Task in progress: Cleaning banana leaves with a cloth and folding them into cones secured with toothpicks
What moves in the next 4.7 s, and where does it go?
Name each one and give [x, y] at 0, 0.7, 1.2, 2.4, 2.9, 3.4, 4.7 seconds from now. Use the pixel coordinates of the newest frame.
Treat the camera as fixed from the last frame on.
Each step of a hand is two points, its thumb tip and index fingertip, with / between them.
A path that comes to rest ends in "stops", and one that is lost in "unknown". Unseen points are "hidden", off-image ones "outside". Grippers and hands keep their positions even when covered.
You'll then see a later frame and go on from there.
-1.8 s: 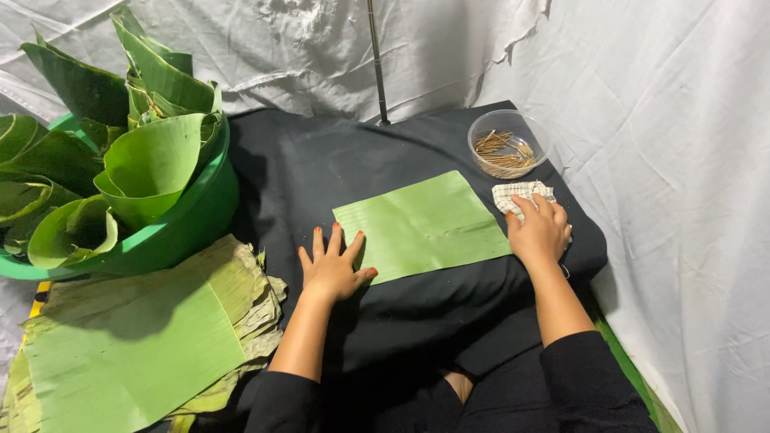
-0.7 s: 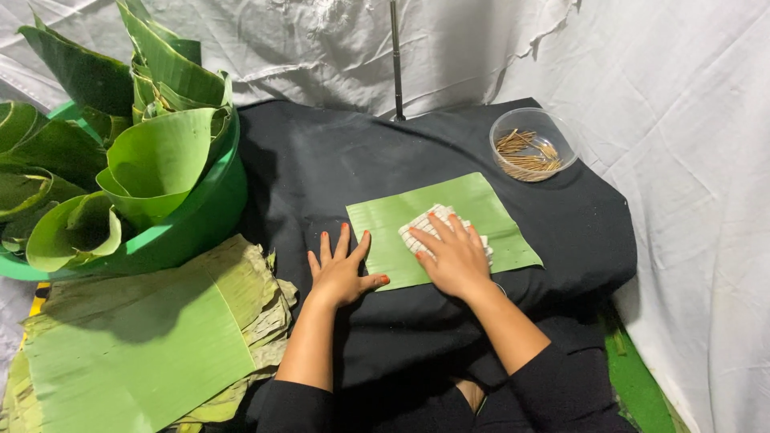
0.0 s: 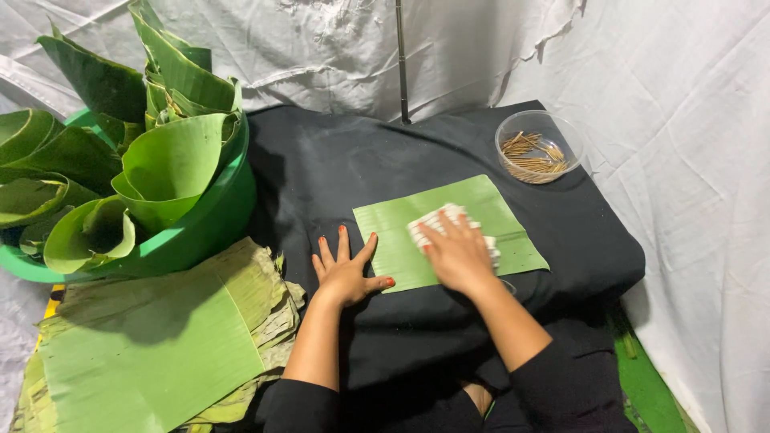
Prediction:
white checked cloth: [452, 238] [476, 216] [450, 203] [477, 210] [479, 226] [451, 241] [463, 208]
right hand: [426, 245]/[417, 227] [452, 221]/[447, 204] [430, 211]/[422, 194] [452, 215]/[451, 194] [457, 240]/[452, 216] [424, 253]/[417, 229] [437, 215]/[434, 194]

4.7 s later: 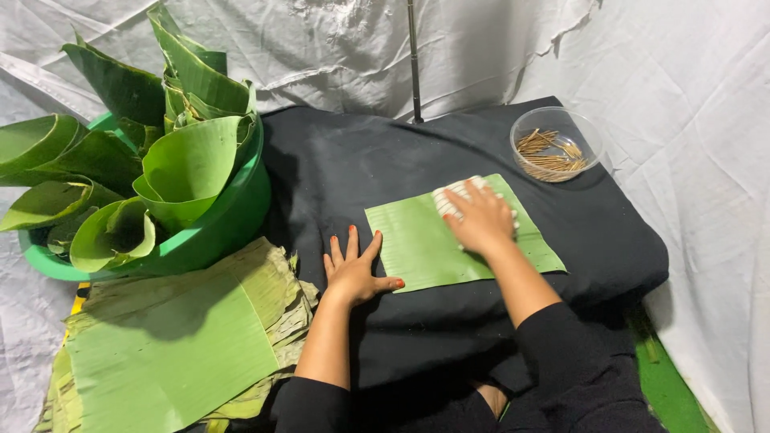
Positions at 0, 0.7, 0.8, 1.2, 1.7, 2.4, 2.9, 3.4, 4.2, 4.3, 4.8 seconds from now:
white checked cloth: [474, 207] [453, 207] [472, 204] [483, 217] [504, 234] [456, 241] [457, 248] [454, 239] [396, 245] [413, 241] [428, 240]
right hand: [448, 214]/[445, 193] [428, 216]/[425, 196] [448, 211]/[447, 190] [453, 226]/[455, 202] [480, 240]/[480, 215] [432, 254]/[428, 232] [520, 242]/[512, 222] stops

